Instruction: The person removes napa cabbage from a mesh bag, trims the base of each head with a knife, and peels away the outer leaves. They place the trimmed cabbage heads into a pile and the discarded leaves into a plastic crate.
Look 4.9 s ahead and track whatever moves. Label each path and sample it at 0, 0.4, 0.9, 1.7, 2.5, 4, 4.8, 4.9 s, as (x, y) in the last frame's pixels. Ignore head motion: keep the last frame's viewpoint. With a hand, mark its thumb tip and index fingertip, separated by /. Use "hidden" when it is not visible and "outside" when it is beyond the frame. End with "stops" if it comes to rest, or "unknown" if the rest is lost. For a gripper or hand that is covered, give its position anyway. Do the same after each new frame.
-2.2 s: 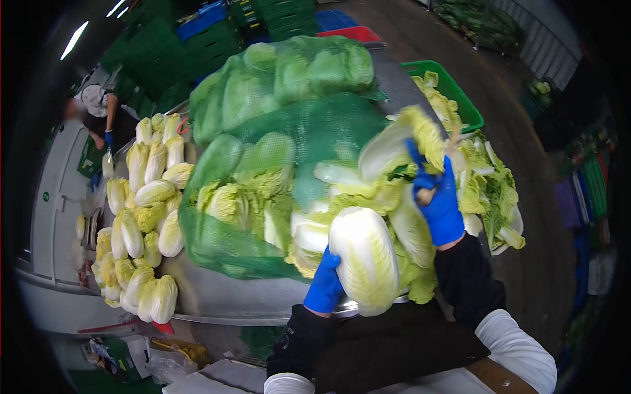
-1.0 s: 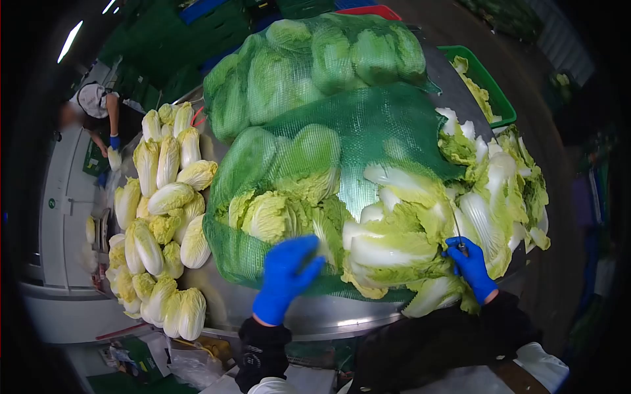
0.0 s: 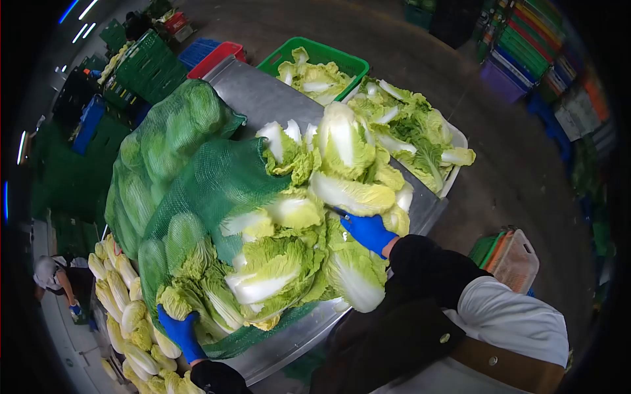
curved trimming knife: (338, 213) (347, 155) (362, 171) (391, 205) (364, 215) (344, 195) (350, 180) (351, 180)
napa cabbage head: (183, 294) (196, 272) (325, 218) (326, 211) (335, 213) (326, 221) (341, 214) (342, 212)
left hand: (192, 315)/(159, 305) (217, 290)/(167, 286) (336, 243)/(311, 235) (345, 223)/(330, 193) (351, 227)/(325, 197) (307, 212)/(307, 202) (340, 240)/(307, 218) (339, 236)/(304, 215)
right hand: (344, 225)/(339, 210) (353, 169)/(352, 155) (340, 199)/(333, 184) (387, 209)/(386, 200) (373, 230)/(377, 231) (351, 220)/(343, 201) (347, 193)/(340, 185) (348, 192)/(340, 185)

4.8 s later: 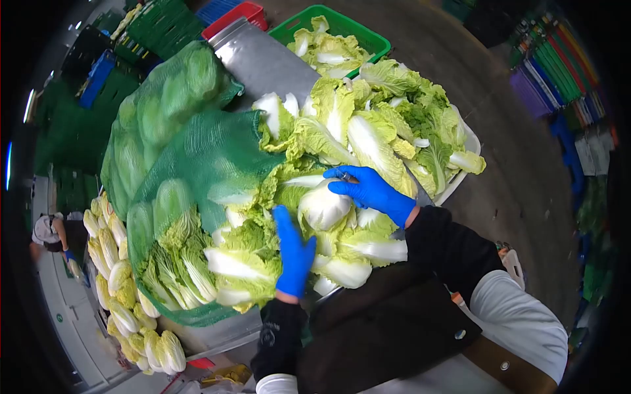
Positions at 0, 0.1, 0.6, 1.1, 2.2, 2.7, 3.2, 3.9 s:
curved trimming knife: (337, 174) (338, 174) (334, 192) (330, 213) hidden (316, 184) (315, 188) (315, 194)
napa cabbage head: (323, 207) (324, 207) (310, 213) (321, 258) (292, 239) (295, 229) (306, 231) (310, 228)
left hand: (319, 233)/(287, 206) (315, 233)/(278, 208) (317, 232)/(289, 205) (300, 273)/(295, 232) (267, 252)/(262, 222) (251, 227)/(278, 194) (282, 219)/(290, 212) (309, 233)/(282, 217)
right hand: (331, 188)/(327, 177) (331, 188)/(327, 177) (326, 209)/(316, 185) (327, 241)/(317, 221) (338, 210)/(335, 180) (323, 213)/(320, 225) (321, 221)/(326, 185) (323, 231)/(325, 203)

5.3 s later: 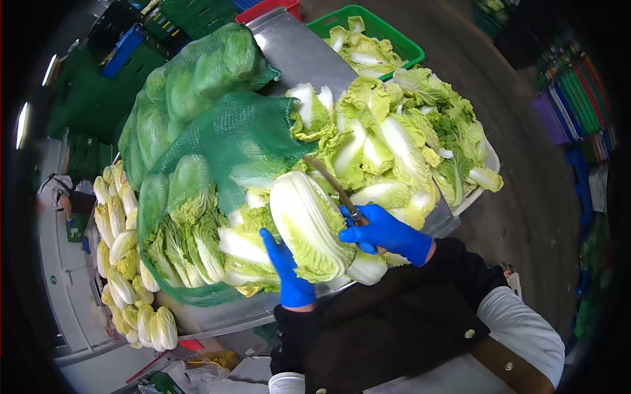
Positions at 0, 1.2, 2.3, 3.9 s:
curved trimming knife: (337, 190) (315, 179) hidden (459, 155)
napa cabbage head: (309, 226) (142, 269) hidden hidden
bunch of loose cabbage leaves: (380, 177) (380, 177) (369, 186) (433, 139)
left hand: (259, 231)/(285, 206) (128, 283)/(131, 261) (297, 218)/(249, 169) (423, 120)/(418, 102)
right hand: (342, 237)/(335, 224) (308, 200)/(308, 195) (415, 159)/(442, 147) (456, 154)/(457, 156)

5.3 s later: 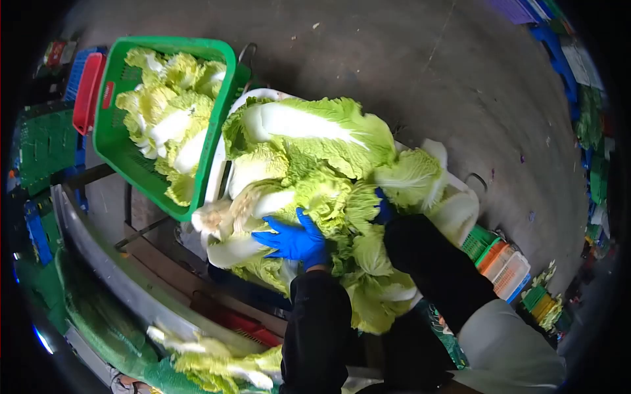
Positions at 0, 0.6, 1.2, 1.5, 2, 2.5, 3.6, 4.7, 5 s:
curved trimming knife: hidden hidden outside outside outside outside (308, 374) (306, 393) (293, 381)
bunch of loose cabbage leaves: (315, 187) (330, 202) (361, 242) stops
left hand: (300, 211)/(263, 218) (310, 242)/(268, 233) outside outside outside outside outside outside outside
right hand: (351, 204)/(346, 198) (365, 208)/(369, 199) outside outside outside outside (290, 383)/(303, 364) outside/(315, 393) (300, 389)/(307, 380)

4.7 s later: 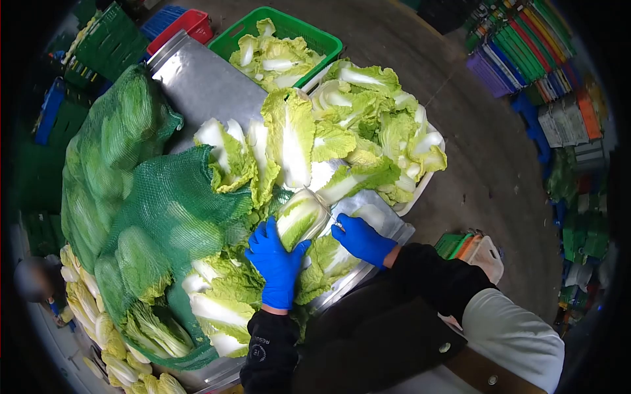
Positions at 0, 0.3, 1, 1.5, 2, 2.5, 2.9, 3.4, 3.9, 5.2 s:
curved trimming knife: (333, 221) (322, 204) (307, 232) (293, 257) (285, 225) (292, 246) (298, 228) (297, 235) (333, 202) (252, 276)
napa cabbage head: (296, 221) (296, 219) (300, 279) (256, 265) (285, 267) (282, 273) (285, 266) (285, 269) (228, 284) (238, 302)
left hand: (307, 244)/(271, 219) (304, 243)/(269, 219) (281, 273)/(260, 248) (223, 251)/(226, 235) (252, 287)/(224, 264) (226, 246)/(257, 248) (266, 279)/(243, 271) (254, 298)/(235, 287) (197, 299)/(188, 271) (203, 314)/(211, 276)
right hand: (333, 229)/(340, 228) (326, 218)/(331, 218) (308, 240)/(295, 222) (290, 277)/(284, 253) (287, 261)/(279, 231) (284, 276)/(283, 226) (288, 257)/(287, 230) (287, 262)/(284, 236) (324, 218)/(318, 206) (275, 305)/(265, 280)

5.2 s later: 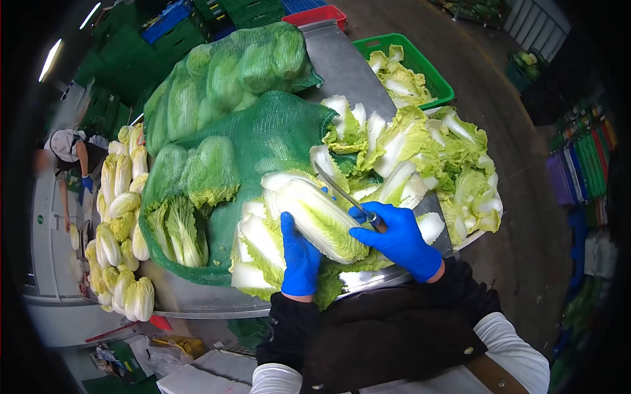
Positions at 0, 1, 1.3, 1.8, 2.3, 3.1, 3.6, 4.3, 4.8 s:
curved trimming knife: (351, 200) (310, 222) (282, 226) (283, 220) (269, 234) (292, 223) (331, 238) (395, 240) (388, 227)
napa cabbage head: (320, 219) (257, 247) (238, 244) (116, 236) hidden hidden hidden hidden hidden
napa cabbage head: (213, 171) (213, 171) (213, 171) (213, 171) (213, 170) (241, 182) (236, 229) (352, 232) (349, 230)
left hand: (282, 213)/(300, 195) (204, 262)/(236, 224) (208, 247)/(225, 228) (107, 253)/(108, 238) (203, 202)/(203, 204) (246, 176)/(223, 147) (225, 237)/(217, 195) (361, 249)/(354, 194) (356, 242)/(348, 190)
right hand: (355, 233)/(357, 210) (299, 273)/(298, 237) (274, 260)/(278, 247) (278, 245)/(278, 244) (263, 256)/(266, 250) (287, 242)/(291, 237) (328, 261)/(329, 252) (390, 244)/(393, 240) (383, 233)/(389, 235)

